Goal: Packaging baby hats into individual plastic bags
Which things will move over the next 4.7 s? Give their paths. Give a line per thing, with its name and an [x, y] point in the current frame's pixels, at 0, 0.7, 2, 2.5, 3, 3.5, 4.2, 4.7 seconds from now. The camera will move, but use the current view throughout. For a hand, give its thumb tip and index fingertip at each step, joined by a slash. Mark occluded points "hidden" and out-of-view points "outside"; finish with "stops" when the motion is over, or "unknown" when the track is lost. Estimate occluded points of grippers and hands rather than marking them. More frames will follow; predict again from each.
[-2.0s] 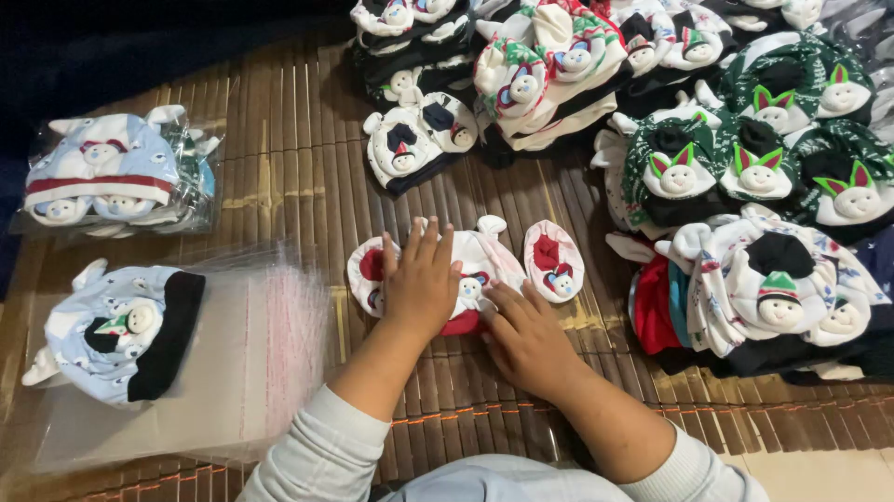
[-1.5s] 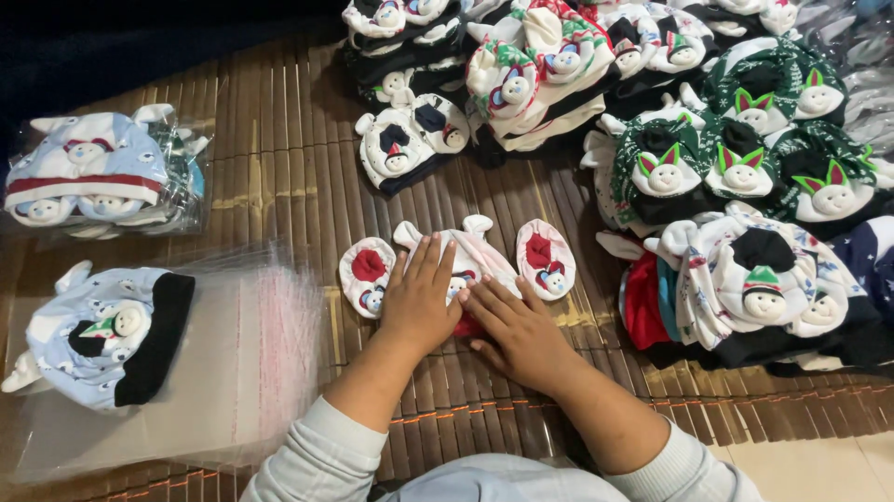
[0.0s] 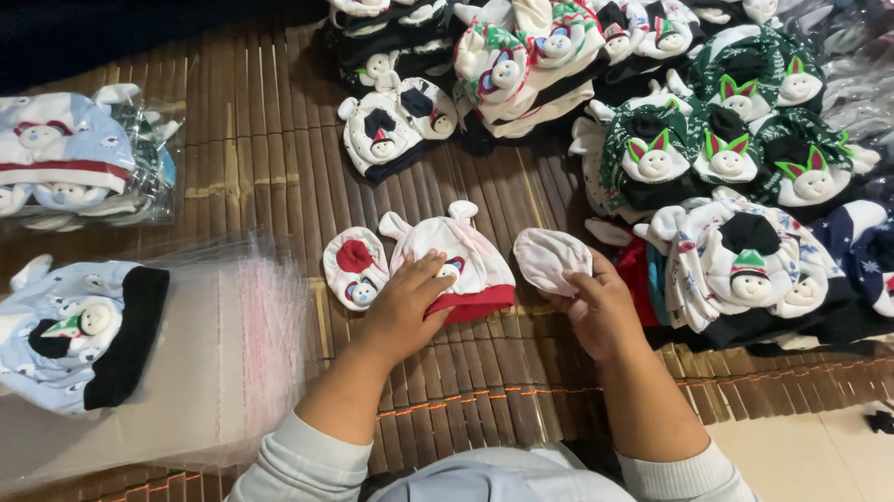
white and pink baby hat with red brim: [454, 265] [449, 262] [447, 257] [450, 247] [450, 247] [453, 246] [442, 251] [449, 247]
white and red baby bootie: [552, 261] [442, 302] [481, 302] [484, 295] stops
left hand: [449, 308]/[455, 278] [429, 291]/[443, 267] [450, 289]/[465, 264] [441, 284]/[458, 260] [439, 284]/[454, 263] [439, 281]/[444, 273] [424, 292]/[427, 249] [373, 298]/[376, 253]
right hand: [564, 270]/[570, 243] [450, 352]/[422, 331] [499, 311]/[488, 292] [506, 313]/[492, 289] [505, 283]/[497, 270] [500, 299]/[508, 278] [455, 266]/[449, 226] [372, 296]/[368, 248]

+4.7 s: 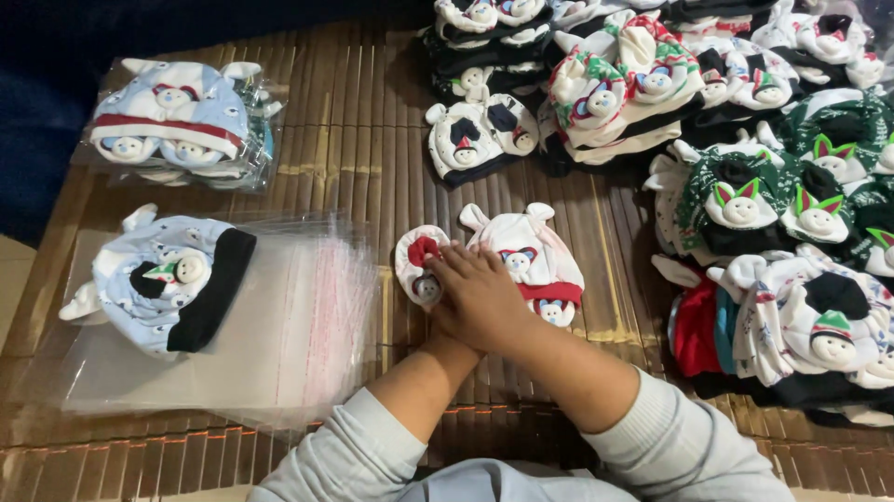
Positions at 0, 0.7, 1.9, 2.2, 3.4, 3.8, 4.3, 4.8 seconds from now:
white and red baby bootie: [420, 265] [534, 227] [585, 256] [511, 283] [498, 315] stops
left hand: [438, 296]/[446, 253] [494, 297]/[498, 270] [494, 283]/[487, 280] [480, 279]/[480, 276] [483, 297]/[492, 282] [486, 298]/[494, 284] [486, 307]/[491, 274] [479, 288]/[479, 288]
right hand: [439, 294]/[442, 247] [557, 237]/[551, 215] [581, 303]/[594, 255] [506, 322]/[493, 290] [517, 334]/[504, 303] [573, 315]/[572, 293] [576, 313]/[573, 293] [569, 309]/[570, 294]

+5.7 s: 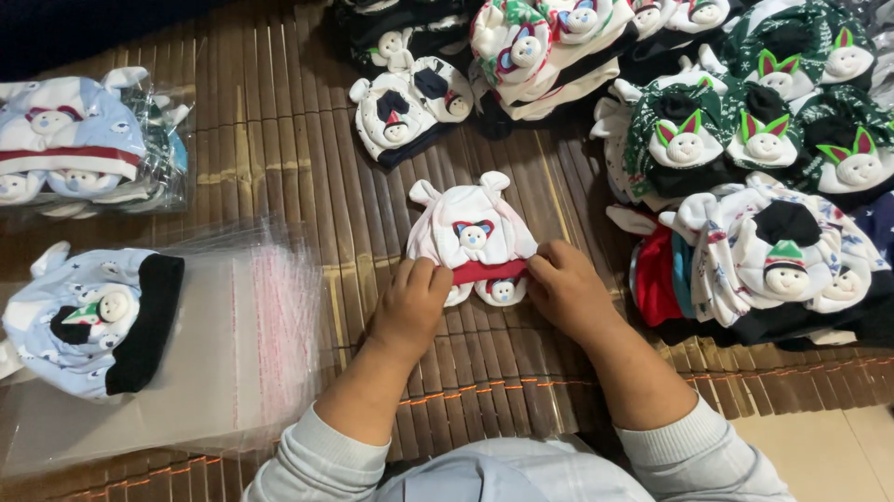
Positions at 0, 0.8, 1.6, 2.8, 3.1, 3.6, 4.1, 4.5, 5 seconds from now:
white and pink baby hat with red brim: [471, 234] [460, 228] [468, 242] [468, 242] [468, 242] [468, 242] [468, 242] [468, 242] [493, 239]
white and red baby bootie: [501, 290] [501, 290] [501, 290] [501, 290] [501, 290] [501, 290] [501, 290] [501, 290] [537, 283]
white and red baby bootie: [457, 291] [457, 291] [457, 291] [457, 291] [457, 291] [457, 291] [457, 291] [457, 291] [485, 299]
clear plastic bag: hidden hidden hidden hidden [177, 350] [315, 342] [419, 328] [424, 307] [360, 257]
light blue baby hat with black brim: [92, 322] [92, 322] [92, 322] [92, 322] [92, 322] [127, 309] [111, 310] stops
left hand: [443, 267]/[443, 280] [459, 248]/[454, 198] [420, 278]/[397, 231] [240, 360]/[220, 346] [237, 359]/[197, 331] [215, 334]/[184, 320] [256, 322]/[211, 292] [416, 318]/[384, 272] [412, 302]/[407, 234]
right hand: [531, 281]/[532, 269] [468, 244]/[466, 206] [473, 264]/[474, 220] [250, 364]/[222, 326] [265, 322]/[248, 328] [401, 302]/[378, 313] [479, 321]/[450, 315] [511, 255]/[540, 245] [531, 246]/[542, 220]

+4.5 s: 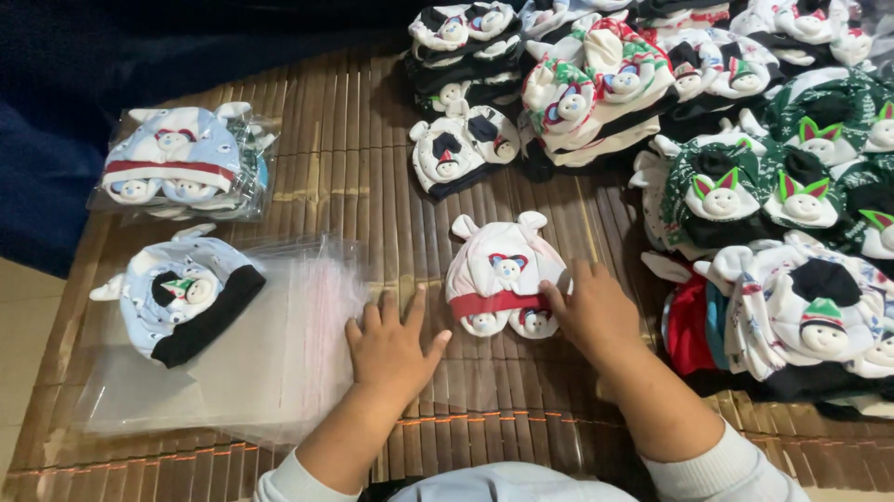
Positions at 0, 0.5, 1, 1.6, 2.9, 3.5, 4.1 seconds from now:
white and pink baby hat with red brim: [506, 268] [525, 270] [535, 267] [531, 254] [520, 268] stops
white and red baby bootie: [534, 322] [566, 315] [586, 307] hidden hidden hidden hidden
white and red baby bootie: [483, 322] [514, 328] [539, 327] hidden hidden hidden hidden
clear plastic bag: [454, 328] [399, 274] [431, 285] [445, 292] [415, 299] [416, 281] [415, 281]
left hand: [446, 336]/[419, 290] [443, 321]/[444, 257] [450, 319]/[485, 275] [520, 306]/[527, 286] [413, 396]/[413, 360] [413, 371]/[425, 360] [411, 369]/[429, 357]
right hand: [542, 286]/[571, 279] [563, 280]/[575, 255] [548, 278]/[576, 243] [548, 287]/[560, 238] [532, 316]/[535, 279] stops

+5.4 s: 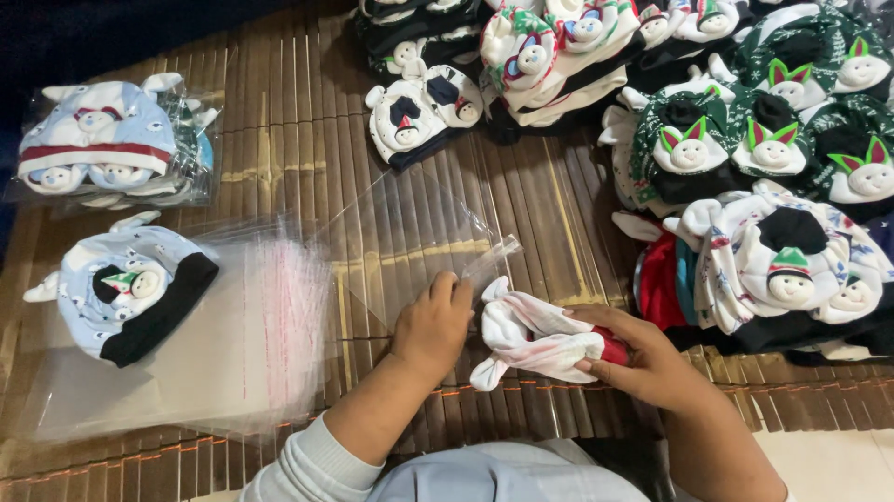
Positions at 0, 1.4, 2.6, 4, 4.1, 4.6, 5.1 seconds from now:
white and pink baby hat with red brim: [545, 339] [527, 299] [530, 305] [505, 316] [508, 311] [482, 275] [472, 265]
clear plastic bag: [412, 244] [413, 248] [417, 254] [422, 261] [425, 259] [442, 251] [455, 241]
left hand: [461, 307]/[462, 284] [484, 312]/[485, 304] [475, 320]/[471, 301] [500, 327]/[496, 277] [503, 329]/[501, 280] [546, 342]/[550, 292] [546, 348]/[560, 302]
right hand: [584, 373]/[570, 320] [537, 336]/[555, 294] [546, 341]/[568, 302] [535, 383]/[540, 309] [541, 376]/[543, 313] [523, 338]/[529, 297] [509, 321]/[520, 276]

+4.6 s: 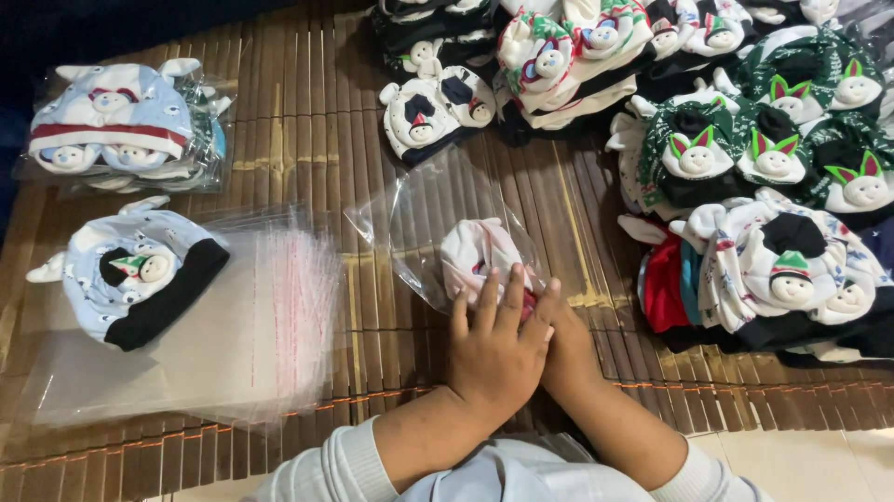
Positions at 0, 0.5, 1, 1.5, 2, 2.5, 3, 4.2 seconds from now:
white and pink baby hat with red brim: [483, 262] [473, 252] [473, 237] [471, 240] [464, 237] [464, 242] [452, 224] [444, 217]
clear plastic bag: [444, 237] [458, 228] [449, 228] [461, 234] [464, 235] [465, 241] [460, 236] [455, 247]
left hand: [547, 328]/[553, 279] [548, 332]/[563, 288] [544, 336]/[555, 288] [533, 330]/[538, 284] [531, 330]/[540, 285] [532, 336]/[545, 299] [522, 334]/[541, 296] [422, 293]/[405, 254]
right hand: [521, 326]/[528, 286] [508, 309]/[520, 264] [501, 293]/[498, 253] [501, 302]/[503, 267] [492, 307]/[496, 264] [493, 329]/[481, 285] [469, 309]/[452, 267] [556, 282]/[550, 287]

